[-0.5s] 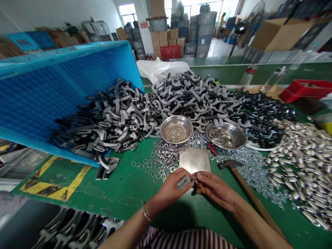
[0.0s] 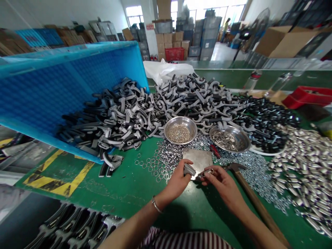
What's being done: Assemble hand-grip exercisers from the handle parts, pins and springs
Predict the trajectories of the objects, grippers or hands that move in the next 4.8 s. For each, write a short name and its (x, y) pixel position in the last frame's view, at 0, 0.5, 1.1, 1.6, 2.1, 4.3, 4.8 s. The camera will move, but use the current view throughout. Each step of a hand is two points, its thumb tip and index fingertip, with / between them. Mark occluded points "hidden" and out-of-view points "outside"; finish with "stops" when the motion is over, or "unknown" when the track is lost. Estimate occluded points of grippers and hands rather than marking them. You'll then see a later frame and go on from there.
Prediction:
grey and black straight grip handle: (189, 170) (200, 197) (151, 171) (188, 174) (197, 170) hidden hidden
silver metal spring cap: (210, 172) (202, 178) (147, 164) (183, 164) (186, 161) hidden hidden
left hand: (189, 176)/(192, 164) (205, 208)/(206, 186) (155, 163)/(158, 168) (188, 164)/(188, 163) (196, 163)/(195, 162) unknown
right hand: (206, 173)/(206, 171) (199, 179)/(198, 180) (176, 161)/(175, 163) (193, 172)/(191, 171) (201, 179)/(194, 167) unknown

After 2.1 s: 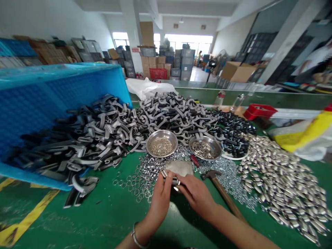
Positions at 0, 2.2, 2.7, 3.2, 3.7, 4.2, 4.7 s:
grey and black straight grip handle: (174, 182) hidden hidden (174, 199) (172, 199) (172, 197) (174, 197)
silver metal spring cap: (164, 174) hidden hidden (166, 183) (165, 184) (164, 186) (168, 190)

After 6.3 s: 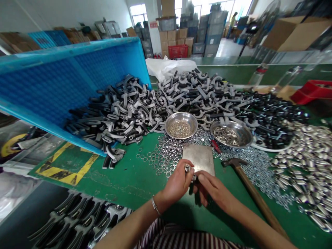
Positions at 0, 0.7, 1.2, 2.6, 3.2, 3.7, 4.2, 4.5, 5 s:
grey and black straight grip handle: (194, 178) (196, 179) (199, 179) (195, 159) (195, 159) (196, 161) (197, 161) (201, 165) (202, 174)
silver metal spring cap: (187, 168) (189, 167) (192, 167) (203, 155) (203, 155) (203, 155) (206, 157) (208, 157) (207, 161)
wooden-handled claw hammer: (252, 190) (252, 190) (252, 190) (251, 187) (252, 190) (240, 183) (228, 169) (228, 168) (237, 181)
left hand: (194, 170)/(194, 170) (196, 168)/(196, 169) (196, 169)/(197, 170) (223, 137)/(222, 137) (204, 146)/(205, 145) (199, 152)/(197, 153) (201, 170)/(198, 144) (208, 177)/(199, 147) (184, 110)/(184, 109)
right hand: (197, 179)/(191, 185) (201, 176)/(197, 190) (199, 183)/(203, 188) (256, 200)/(251, 192) (248, 182)/(246, 189) (237, 185)/(238, 190) (224, 168)/(224, 170) (222, 166)/(219, 156) unknown

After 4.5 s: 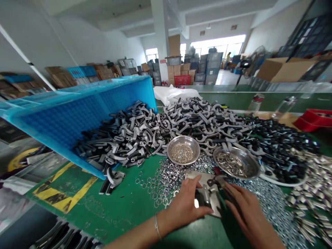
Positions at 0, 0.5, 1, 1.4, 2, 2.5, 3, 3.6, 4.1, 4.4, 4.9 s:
grey and black straight grip handle: (204, 197) (205, 210) (207, 225) (209, 241) outside (206, 224) (203, 206) stops
silver metal spring cap: (211, 188) (210, 193) (210, 199) (209, 203) (215, 213) outside (213, 219) (208, 188) stops
wooden-handled claw hammer: (234, 203) (246, 221) (246, 221) (246, 221) (246, 221) (246, 221) (246, 221) (246, 221) (246, 221) (246, 221) (242, 215)
grey and black hooked grip handle: hidden hidden (186, 113) (182, 218) (199, 218) outside (199, 180) (194, 192) (194, 192) (196, 186) (196, 186)
left hand: (212, 214)/(201, 175) (186, 134)/(186, 133) (188, 122)/(186, 118) (190, 197)/(193, 201) (205, 217)/(207, 220) outside/(212, 247) (210, 193)/(202, 184) (227, 160)/(226, 162) (209, 177)/(208, 177) (198, 182)/(198, 183) (201, 188)/(199, 190)

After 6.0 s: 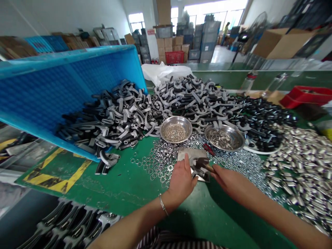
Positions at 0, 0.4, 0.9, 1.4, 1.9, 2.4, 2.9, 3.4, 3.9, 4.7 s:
grey and black straight grip handle: (197, 174) (185, 170) (186, 169) (188, 167) (188, 166) (187, 168) (186, 168) (186, 168) (186, 168) (187, 171)
wooden-handled claw hammer: (220, 177) (240, 195) (240, 192) (240, 189) stops
small red screwdriver: (209, 149) (209, 149) (210, 151) (209, 149) (202, 151) (204, 146) (206, 148) (208, 149) (211, 150) (211, 150)
left hand: (198, 176)/(188, 155) (189, 161)/(187, 151) unknown
right hand: (213, 175)/(214, 177) (231, 170)/(228, 169) (219, 156)/(214, 154) (204, 149)/(205, 151) (195, 153)/(199, 154) (203, 150)/(206, 151) (180, 134)/(181, 134) (186, 130)/(187, 131) (194, 162)/(194, 163) (204, 172)/(192, 164)

